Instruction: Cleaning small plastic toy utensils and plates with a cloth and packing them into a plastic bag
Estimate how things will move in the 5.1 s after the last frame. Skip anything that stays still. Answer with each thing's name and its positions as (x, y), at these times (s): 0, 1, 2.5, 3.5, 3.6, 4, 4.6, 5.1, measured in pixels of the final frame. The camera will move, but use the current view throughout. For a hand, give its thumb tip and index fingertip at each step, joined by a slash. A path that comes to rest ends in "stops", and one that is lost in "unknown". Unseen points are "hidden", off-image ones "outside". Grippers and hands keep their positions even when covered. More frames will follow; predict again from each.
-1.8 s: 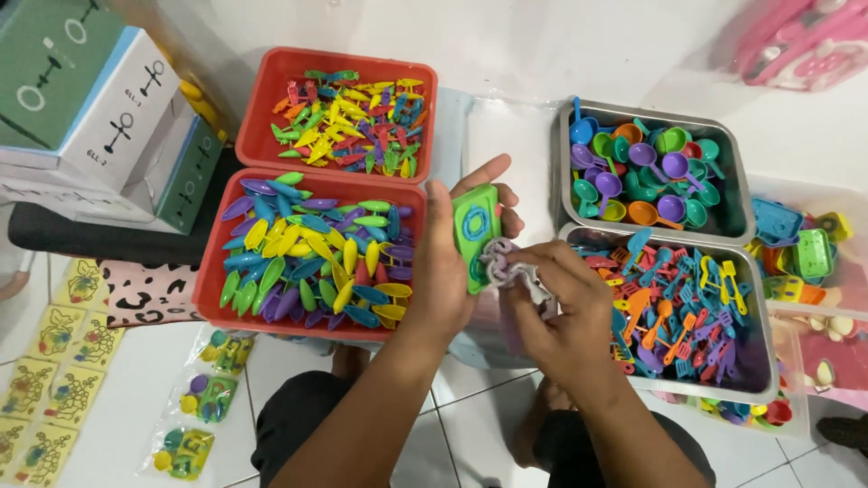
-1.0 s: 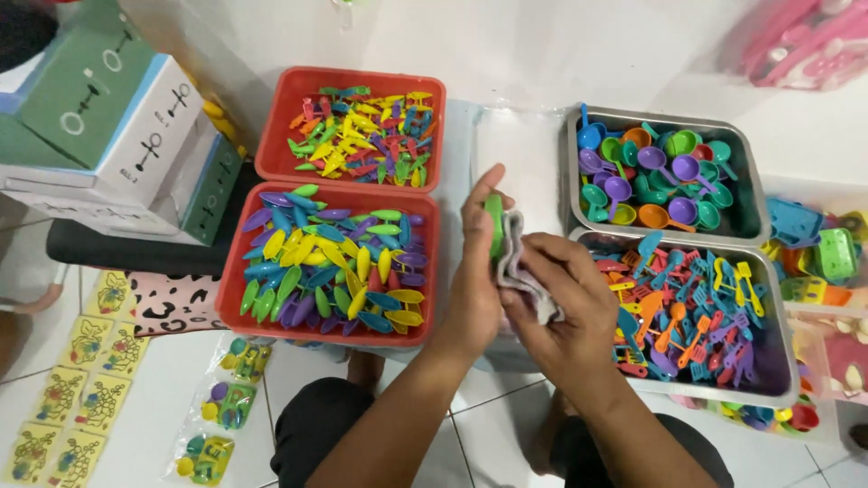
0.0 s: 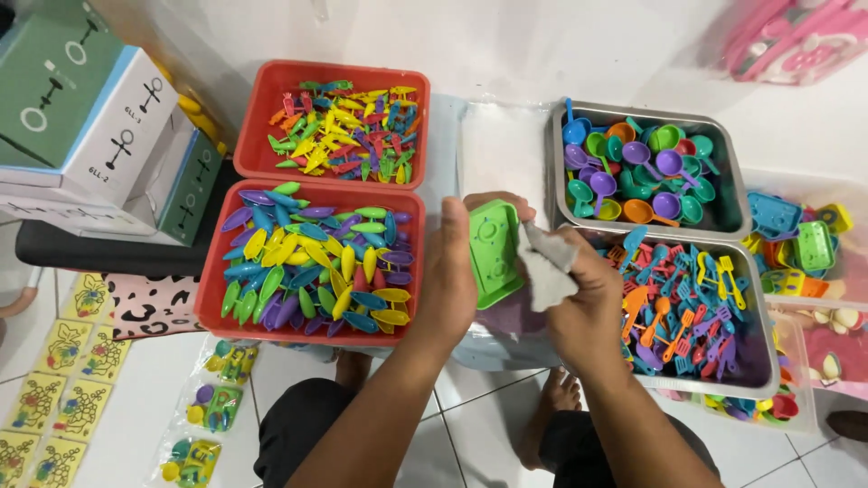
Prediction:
green toy stove: (495, 252) (467, 243) (495, 237) (490, 250) (488, 249) (497, 248) (499, 271) (509, 291)
purple cleaning cloth: (540, 271) (495, 264) (501, 297) (502, 280) (501, 280) (506, 298) (527, 274) (533, 273)
left hand: (438, 200)/(529, 198) (432, 181)/(502, 202) (454, 193)/(535, 225) (451, 193)/(528, 226) (453, 193)/(530, 229) (462, 196)/(532, 230) (471, 201)/(549, 231) (494, 216)/(554, 231)
right hand: (520, 258)/(521, 250) (498, 282)/(481, 253) (481, 302)/(480, 278) (489, 289)/(487, 269) (485, 290)/(488, 266) (482, 302)/(482, 282) (517, 280)/(521, 260) (516, 282)/(516, 250)

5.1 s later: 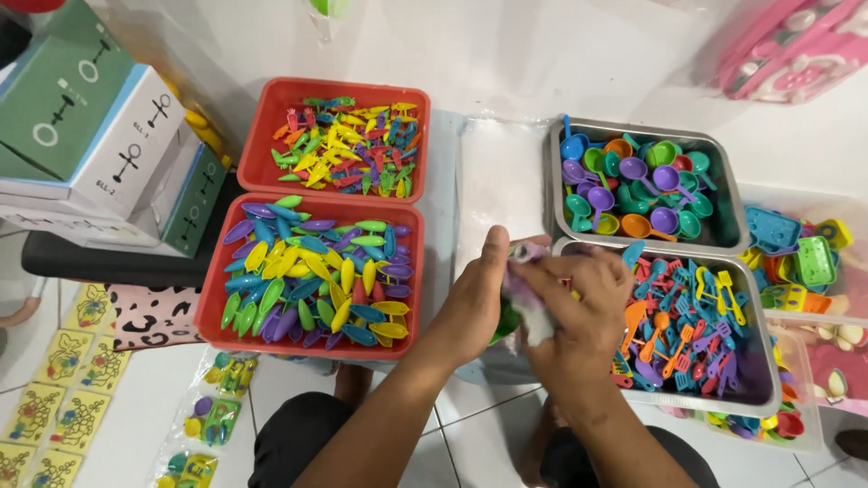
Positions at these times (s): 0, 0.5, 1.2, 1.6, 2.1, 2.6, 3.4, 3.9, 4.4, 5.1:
green toy stove: (506, 309) (498, 293) (507, 290) (489, 281) (478, 267) (474, 259) (454, 260) (462, 256) (477, 256) (489, 257)
purple cleaning cloth: (529, 291) (529, 296) (558, 307) (537, 290) (508, 317) (504, 309) (499, 330) (486, 340) (499, 331) (508, 321)
left hand: (490, 236)/(549, 250) (475, 223)/(546, 241) (475, 231)/(552, 231) (464, 223)/(530, 222) (450, 212)/(522, 218) (445, 225)/(517, 220) (408, 213)/(484, 203) (428, 224)/(496, 209) (442, 231)/(509, 218) (453, 229)/(521, 223)
right hand: (513, 300)/(512, 268) (517, 308)/(523, 270) (559, 307)/(561, 264) (513, 300)/(512, 271) (492, 314)/(492, 291) (498, 331)/(480, 289) (506, 344)/(479, 301) (483, 344)/(464, 301) (486, 327)/(478, 298) (496, 328)/(491, 289)

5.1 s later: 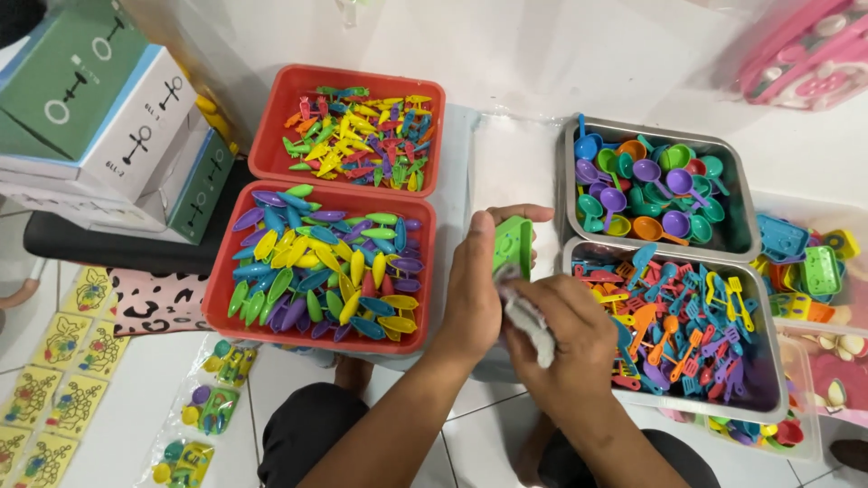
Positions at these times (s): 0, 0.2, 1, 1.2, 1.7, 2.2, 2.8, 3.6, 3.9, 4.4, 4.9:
green toy stove: (511, 251) (513, 252) (485, 246) (509, 254) (493, 234) (487, 224) (494, 255) (501, 291) (448, 227) (478, 229) (527, 290)
purple cleaning cloth: (525, 317) (525, 322) (539, 298) (546, 303) (618, 245) (517, 253) (528, 254) (564, 249) (500, 272) (514, 259) (573, 243)
left hand: (477, 220)/(546, 217) (474, 224)/(545, 219) (492, 212)/(494, 210) (502, 215)/(499, 200) (504, 209)/(514, 172) (471, 216)/(508, 169) (474, 222)/(514, 219) (480, 229)/(509, 243) (411, 184)/(489, 184) (427, 218)/(508, 206) (520, 237)/(531, 271)
right hand: (511, 324)/(510, 283) (510, 326)/(507, 287) (526, 305)/(533, 271) (513, 308)/(535, 266) (622, 224)/(631, 230) (508, 313)/(521, 267) (512, 333)/(510, 257) (558, 299)/(536, 260) (496, 341)/(486, 282) (494, 341)/(500, 286) (555, 305)/(546, 261)

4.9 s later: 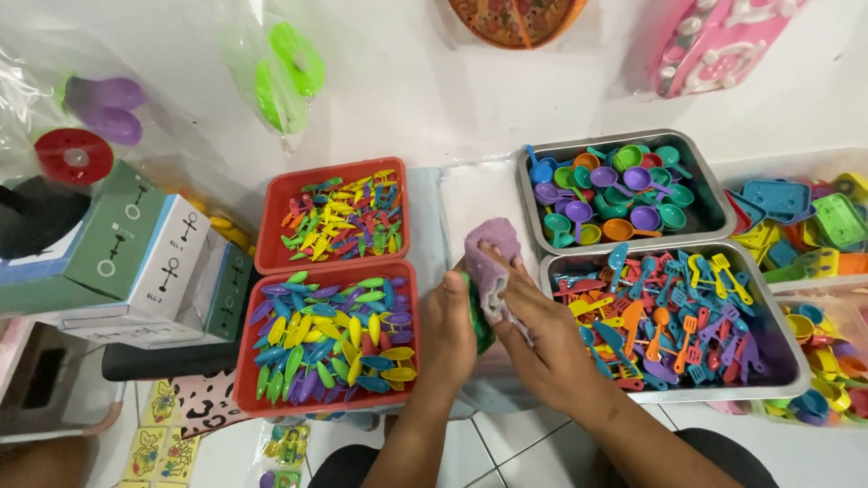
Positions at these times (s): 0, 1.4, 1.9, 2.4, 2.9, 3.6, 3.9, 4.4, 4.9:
green toy stove: (477, 314) (439, 289) (481, 345) (424, 283) (424, 283) (436, 281) (431, 288) (413, 281) (427, 265)
purple cleaning cloth: (494, 268) (471, 278) (482, 275) (457, 294) (454, 304) (462, 301) (470, 309) (450, 329) (466, 295)
left hand: (450, 275)/(485, 296) (397, 260)/(459, 225) (438, 268)/(467, 272) (387, 254)/(454, 230) (380, 259)/(435, 230) (413, 258)/(452, 237) (406, 261)/(443, 235) (368, 256)/(417, 235) (392, 258)/(450, 210)
right hand: (493, 322)/(474, 289) (491, 332)/(463, 295) (493, 326)/(468, 287) (474, 360)/(446, 317) (463, 364)/(449, 317) (457, 355)/(454, 305) (462, 351)/(466, 321) (458, 369)/(445, 342) (477, 361)/(457, 333)

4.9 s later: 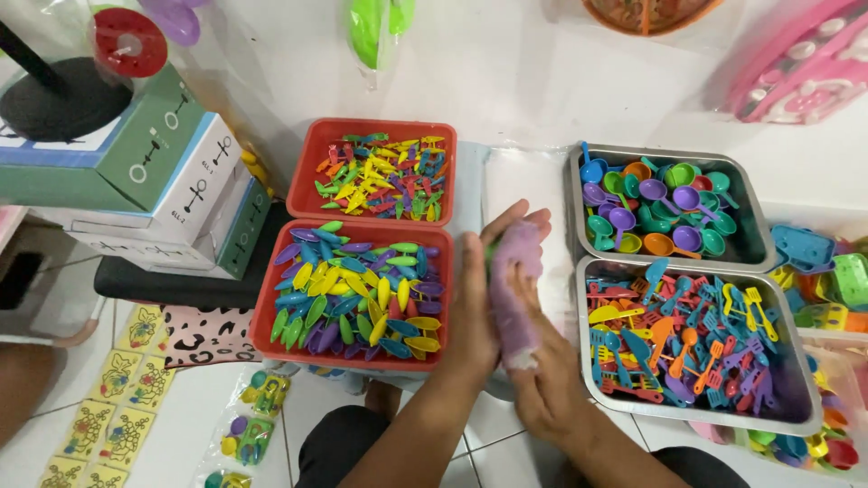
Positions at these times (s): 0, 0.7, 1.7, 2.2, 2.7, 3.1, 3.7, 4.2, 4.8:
green toy stove: (491, 253) hidden hidden hidden (559, 294) (531, 243) (527, 237) stops
purple cleaning cloth: (515, 291) (515, 287) (512, 284) (543, 294) (654, 279) (717, 273) (636, 304) (628, 323) (648, 317)
left hand: (465, 239)/(523, 202) (467, 244)/(529, 226) (450, 248)/(531, 234) (507, 248)/(537, 238) (557, 257)/(567, 256) (538, 241)/(512, 209) (607, 315)/(611, 294) (606, 319)/(603, 260) (612, 326)/(621, 314)
right hand: (516, 360)/(501, 327) (512, 347)/(501, 289) (516, 346)/(501, 293) (542, 357)/(545, 297) (658, 312)/(657, 297) (730, 274)/(718, 274) (674, 328)/(678, 303) (645, 329)/(669, 310) (638, 352)/(647, 328)

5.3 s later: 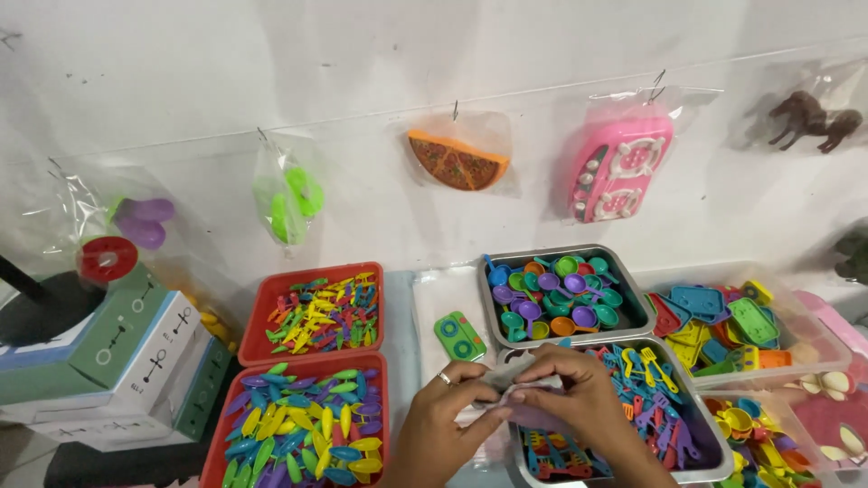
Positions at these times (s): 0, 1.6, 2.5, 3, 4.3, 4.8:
purple cleaning cloth: (522, 393) hidden (415, 341) (416, 343) (405, 342) (420, 345)
yellow toy cup: hidden hidden (429, 349) (451, 333) (450, 348) (458, 337)
right hand: (516, 400)/(518, 388) (721, 464)/(730, 433) (419, 370)/(425, 335) (444, 356)/(446, 323) (444, 367)/(449, 330) (450, 356)/(454, 313)

